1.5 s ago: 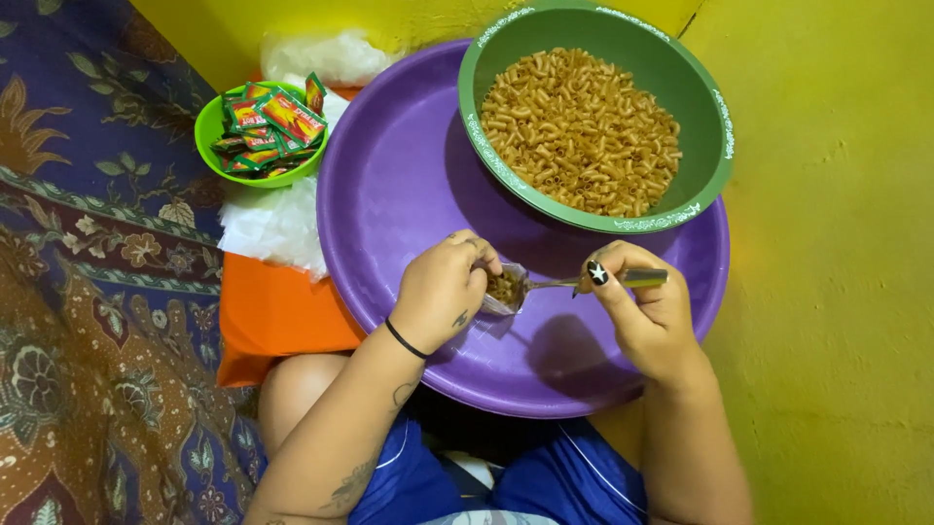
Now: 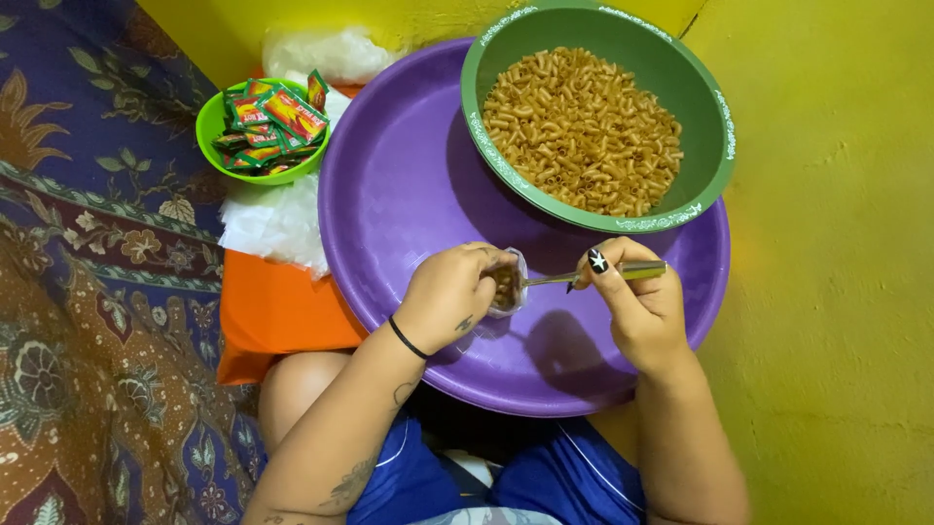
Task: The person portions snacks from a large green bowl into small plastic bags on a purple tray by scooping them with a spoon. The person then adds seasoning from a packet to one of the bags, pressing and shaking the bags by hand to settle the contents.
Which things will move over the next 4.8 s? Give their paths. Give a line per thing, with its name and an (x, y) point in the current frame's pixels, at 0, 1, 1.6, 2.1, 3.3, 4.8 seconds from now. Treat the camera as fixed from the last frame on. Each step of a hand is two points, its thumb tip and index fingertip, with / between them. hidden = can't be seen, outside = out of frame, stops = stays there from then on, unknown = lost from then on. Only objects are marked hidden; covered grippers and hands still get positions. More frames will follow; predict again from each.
right hand: (594, 264)/(586, 289) (588, 257)/(579, 282) (583, 262)/(575, 289) (603, 254)/(593, 285) (566, 258)/(594, 259) (568, 257)/(590, 259)

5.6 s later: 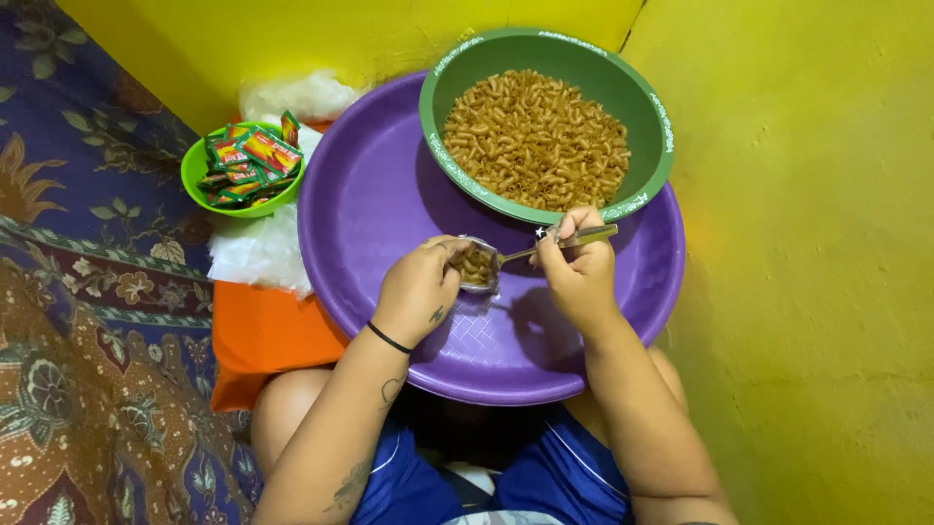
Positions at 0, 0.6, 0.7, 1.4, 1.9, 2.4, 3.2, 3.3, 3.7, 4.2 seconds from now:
metal spoon: (543, 248) (551, 251) (545, 249) (576, 220) (561, 172) (565, 184) (571, 219) (557, 232) (494, 265) (519, 261)
right hand: (546, 234)/(564, 236) (551, 241)/(570, 244) (542, 240)/(562, 245) (574, 213)/(602, 213) (580, 166)/(575, 162) (581, 174)/(579, 170) (599, 205)/(600, 200) (582, 213)/(582, 209) (505, 263)/(497, 260) (518, 264)/(512, 263)

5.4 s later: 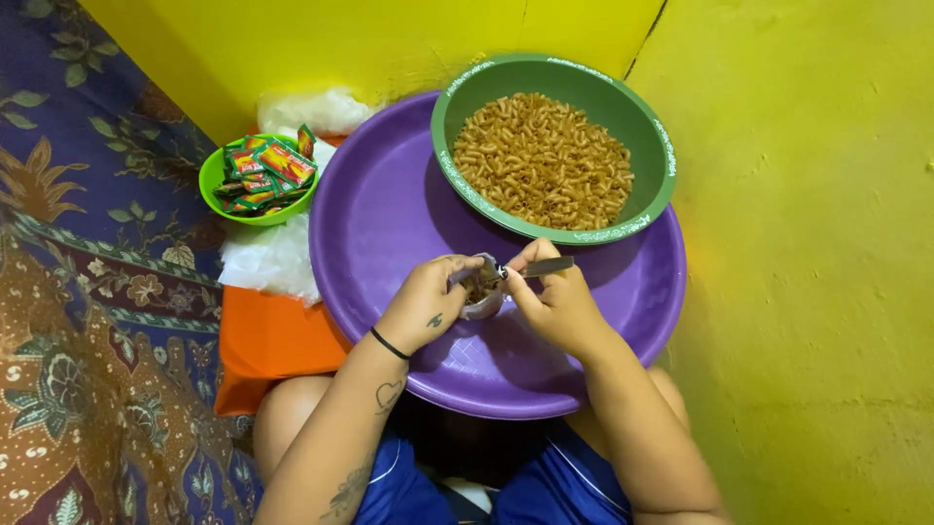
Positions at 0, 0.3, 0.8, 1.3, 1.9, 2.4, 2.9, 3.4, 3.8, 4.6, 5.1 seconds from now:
metal spoon: (514, 271) (528, 267) (523, 272) (526, 267) (525, 271) (542, 260) (535, 262) (531, 269) (531, 269) (527, 273) (535, 271)
left hand: (455, 297)/(483, 272) (452, 291)/(480, 267) (457, 290)/(481, 273) (456, 288)/(477, 269) (456, 287)/(469, 273) (452, 291)/(483, 263) (454, 286)/(476, 267) (452, 286)/(480, 269) (464, 284)/(467, 259) (449, 285)/(480, 266) (456, 289)/(477, 285)
right hand: (505, 275)/(511, 274) (519, 263)/(524, 268) (510, 267)/(514, 270) (517, 262)/(519, 264) (517, 268)/(531, 263) (544, 255)/(559, 251) (537, 258)/(553, 253) (531, 262)/(546, 260) (525, 263)/(542, 261) (521, 268)/(539, 266) (533, 265)/(549, 263)

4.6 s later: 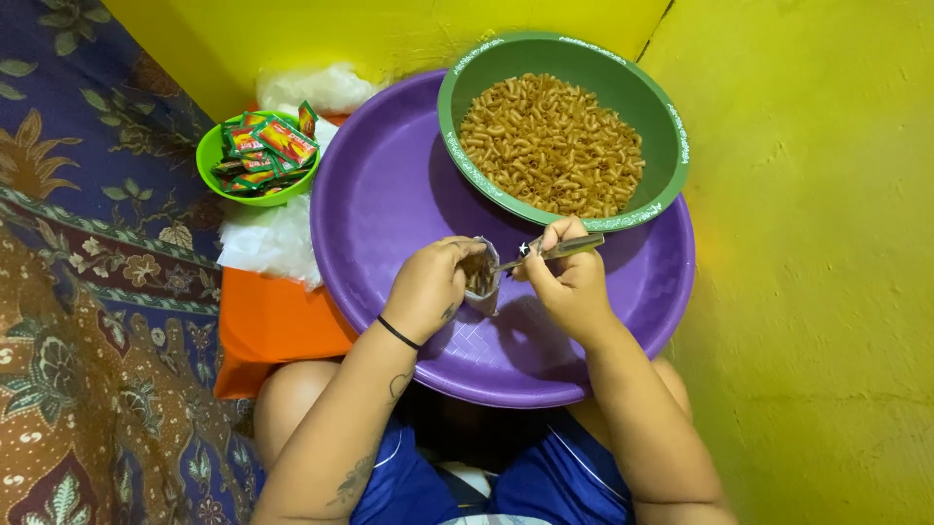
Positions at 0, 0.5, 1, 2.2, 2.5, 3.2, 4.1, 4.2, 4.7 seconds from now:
small clear plastic bag of snacks: (480, 276) (489, 279) (489, 273) (489, 273) (484, 276) (483, 279) (500, 277) (496, 280) (485, 280)
left hand: (453, 269)/(484, 250) (460, 273)/(481, 270) (458, 275)/(486, 254) (458, 279)/(483, 258) (457, 276)/(482, 256) (458, 274)/(484, 259) (473, 284)/(502, 255) (470, 286)/(502, 261) (461, 276)/(489, 256)
right hand: (528, 253)/(546, 252) (540, 250)/(557, 249) (553, 245)/(568, 245) (548, 245)/(565, 247) (526, 253)/(544, 251) (533, 255)/(549, 256) (539, 256)/(553, 259) (531, 258)/(545, 260) (530, 254)/(547, 255)

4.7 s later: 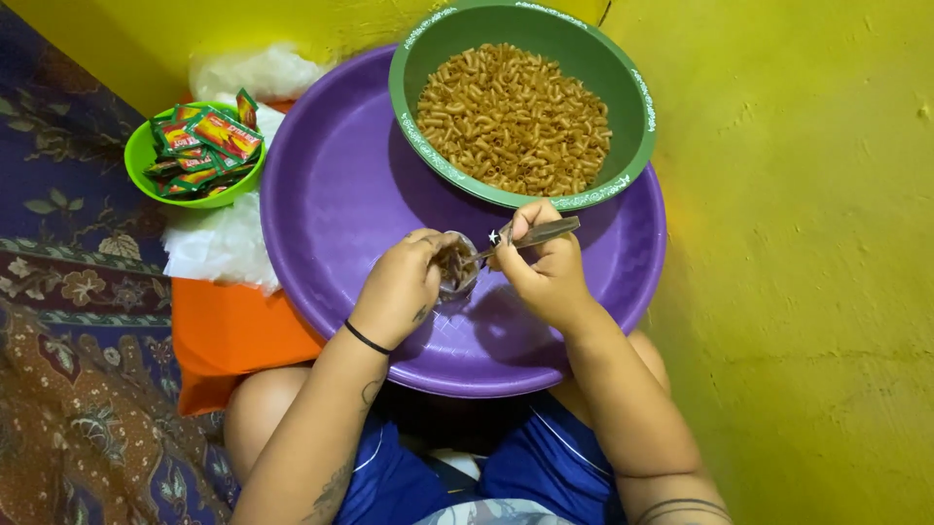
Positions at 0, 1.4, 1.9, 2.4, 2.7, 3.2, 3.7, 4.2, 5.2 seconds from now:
metal spoon: (508, 244) (563, 202) (554, 135) (538, 148) (543, 152) (559, 199) (487, 233) (501, 240) (506, 244)
left hand: (429, 269)/(457, 244) (440, 270)/(453, 249) (427, 268)/(454, 230) (428, 270)/(452, 228) (429, 271)/(452, 232) (423, 268)/(448, 231) (427, 270)/(445, 229) (417, 260)/(443, 248) (416, 266)/(445, 247)
right hand: (498, 240)/(516, 240) (557, 195)/(588, 194) (575, 128)/(560, 128) (560, 138)/(549, 142) (565, 138)/(552, 142) (583, 174)/(575, 179) (500, 228)/(491, 226) (494, 236)/(498, 248) (504, 230)/(503, 248)

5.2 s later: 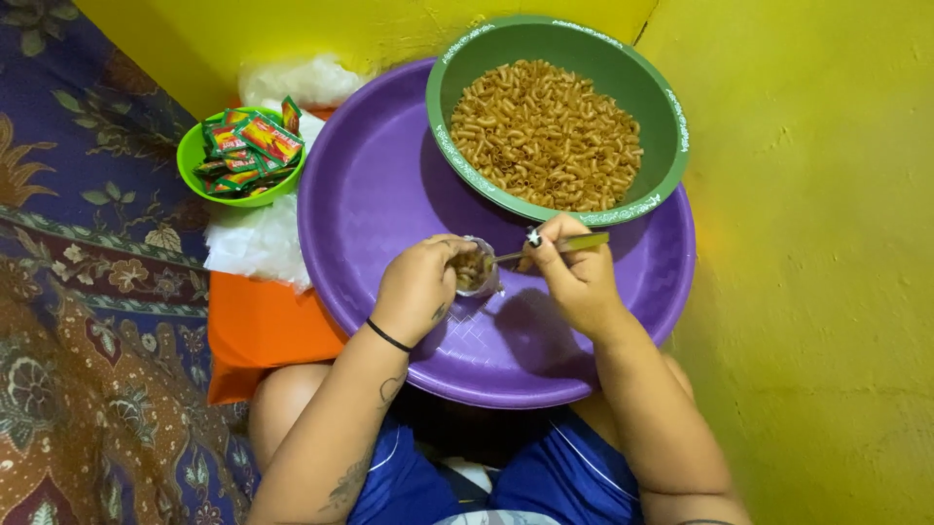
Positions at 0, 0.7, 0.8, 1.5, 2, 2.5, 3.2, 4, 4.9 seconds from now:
metal spoon: (534, 252) (536, 244) (538, 244) (524, 257) (529, 253) (538, 245) (528, 256) (606, 173) (587, 184)
right hand: (533, 239)/(531, 257) (540, 231)/(535, 249) (541, 232)/(534, 248) (515, 245)/(514, 265) (520, 242)/(518, 261) (539, 235)/(531, 253) (520, 245)/(516, 263) (620, 165)/(609, 166) (615, 172)/(601, 181)

